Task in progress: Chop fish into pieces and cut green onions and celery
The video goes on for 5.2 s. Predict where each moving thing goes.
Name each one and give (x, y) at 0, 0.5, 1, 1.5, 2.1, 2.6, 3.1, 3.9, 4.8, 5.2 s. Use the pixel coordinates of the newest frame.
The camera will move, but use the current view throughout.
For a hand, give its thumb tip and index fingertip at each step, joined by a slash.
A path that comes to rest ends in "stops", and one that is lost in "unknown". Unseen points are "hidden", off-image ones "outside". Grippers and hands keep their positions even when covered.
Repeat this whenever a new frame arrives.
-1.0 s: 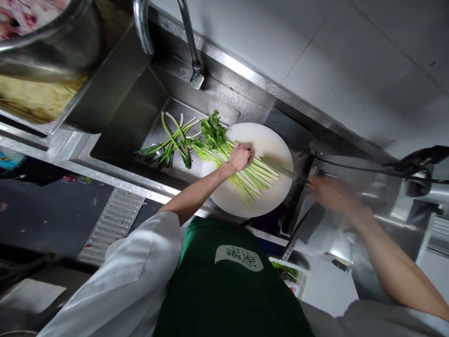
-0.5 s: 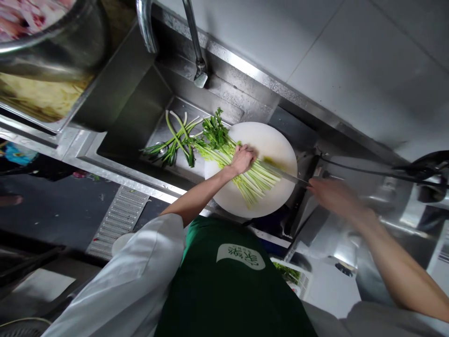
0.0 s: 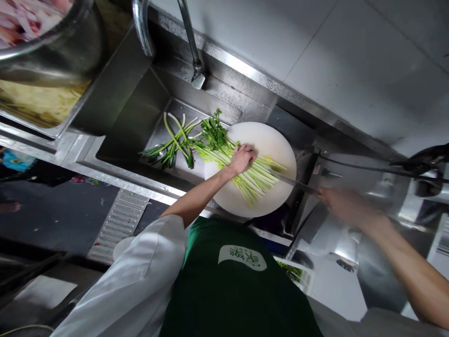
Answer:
bunch of celery: (235, 161) (228, 171) (223, 194) (226, 193) (233, 195) (225, 192) (225, 194) (228, 194) (227, 193) (228, 190)
steel cleaver with dark handle: (293, 183) (284, 188) (272, 202) (273, 205) (285, 219) (277, 198) (273, 205) (273, 206) (272, 191) (264, 181)
small yellow-green celery scrap: (271, 161) (271, 161) (271, 161) (271, 161) (260, 171) hidden hidden hidden hidden hidden
left hand: (217, 156)/(219, 159) (206, 183)/(216, 168) (212, 185)/(214, 169) (211, 186)/(213, 170) (224, 156)/(225, 159) (212, 186)/(215, 170) (211, 186)/(216, 171) (219, 189)/(222, 169) (217, 188)/(219, 168) (211, 185)/(216, 170)
right hand: (287, 195)/(288, 199) (243, 207)/(247, 194) (232, 215)/(238, 198) (232, 214)/(238, 197) (239, 213)/(237, 209) (227, 212)/(238, 196) (231, 215)/(240, 199) (231, 208)/(231, 203) (235, 195)/(234, 195) (227, 195)/(225, 192)

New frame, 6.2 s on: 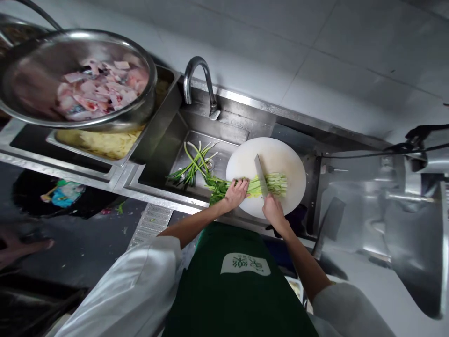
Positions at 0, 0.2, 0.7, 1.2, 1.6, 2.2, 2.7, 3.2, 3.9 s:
bunch of celery: (246, 187) (248, 186) (248, 187) (257, 186) (255, 183) (263, 184) (267, 185) (267, 182) (272, 179)
steel cleaver with dark handle: (262, 176) (263, 170) (252, 173) (256, 182) (257, 171) (262, 177) (250, 176) (243, 175) (241, 177)
left hand: (214, 191)/(214, 178) (215, 190)/(215, 176) (209, 190)/(210, 178) (209, 189)/(209, 177) (207, 190)/(205, 173) (212, 186)/(213, 175) (206, 190)/(208, 177) (208, 189)/(206, 177) (203, 185)/(199, 174)
right hand: (233, 198)/(232, 196) (233, 190)/(233, 191) (226, 192)/(226, 191) (230, 199)/(229, 198) (229, 192)/(230, 192) (232, 191)/(233, 192) (224, 193)/(224, 193) (218, 195)/(218, 195) (215, 194)/(216, 195)

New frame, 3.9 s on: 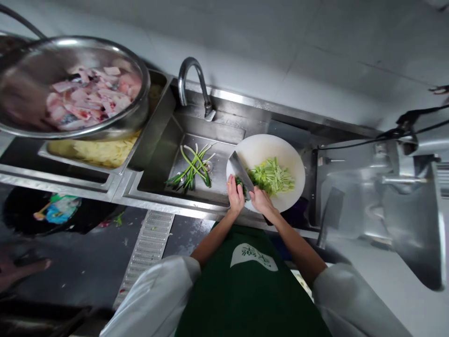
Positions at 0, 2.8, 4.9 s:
steel cleaver with dark handle: (241, 172) (281, 159) (281, 159)
bunch of green onions: (191, 169) (188, 150) (186, 133)
left hand: (204, 184)/(199, 173) (174, 164)/(173, 163) (161, 120)/(162, 127)
right hand: (217, 192)/(218, 192) (187, 143)/(189, 138) (165, 147)/(170, 146)

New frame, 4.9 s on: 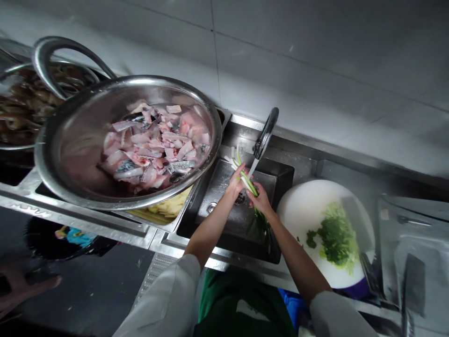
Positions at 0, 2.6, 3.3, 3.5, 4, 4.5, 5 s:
steel cleaver with dark handle: (358, 225) hidden (326, 259) (312, 252) (337, 255) (338, 263) (336, 266)
bunch of green onions: (250, 186) (240, 214) (243, 225) (248, 225) (296, 228) (315, 242) (310, 246)
left hand: (210, 159)/(210, 167) (216, 200)/(217, 200) (201, 190)/(193, 197) (214, 196)/(207, 204) (276, 236)/(273, 235) (269, 250)/(279, 232) (266, 210)/(264, 211)

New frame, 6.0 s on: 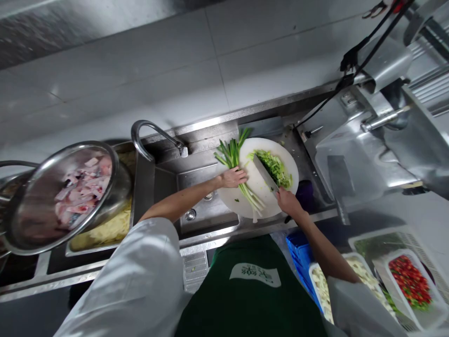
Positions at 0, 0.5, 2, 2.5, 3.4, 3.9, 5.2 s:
steel cleaver with dark handle: (266, 177) (266, 175) (266, 170) (266, 168) (254, 183) (252, 179) (283, 189)
bunch of green onions: (239, 174) (228, 189) (233, 181) (232, 177) (231, 166) (228, 163) (227, 163)
left hand: (203, 183)/(212, 180) (211, 198)/(211, 180) (210, 186)/(212, 174) (201, 178)/(202, 167) (196, 184)/(199, 183) stops
right hand: (242, 191)/(243, 190) (243, 191)/(244, 190) (243, 190)/(244, 189) (245, 190)/(246, 189) (242, 203)/(246, 203) (243, 199)/(245, 200) (281, 212)/(290, 212)

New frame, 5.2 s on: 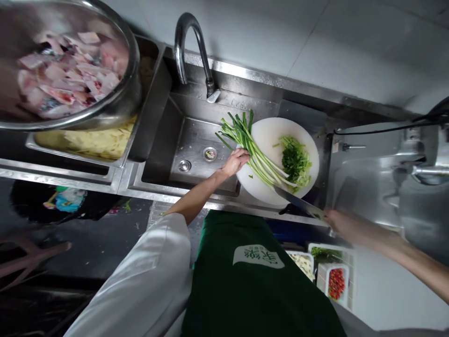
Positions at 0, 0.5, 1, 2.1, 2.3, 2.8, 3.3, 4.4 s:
steel cleaver with dark handle: (298, 202) (280, 186) (302, 204) (277, 173) (278, 174) (298, 190) (301, 199) (277, 167)
left hand: (213, 157)/(215, 159) (219, 163)/(219, 164) (220, 162)/(220, 164) (219, 153)/(218, 159) (219, 154)/(217, 160) (219, 154)/(217, 160) (215, 159)/(215, 160) (217, 147)/(217, 151)
right hand: (286, 220)/(294, 224) (265, 198)/(266, 200) (289, 220)/(294, 226) (259, 184)/(264, 190) (263, 185)/(269, 192) (293, 202)/(291, 206) (303, 211)/(293, 215) (259, 176)/(261, 181)

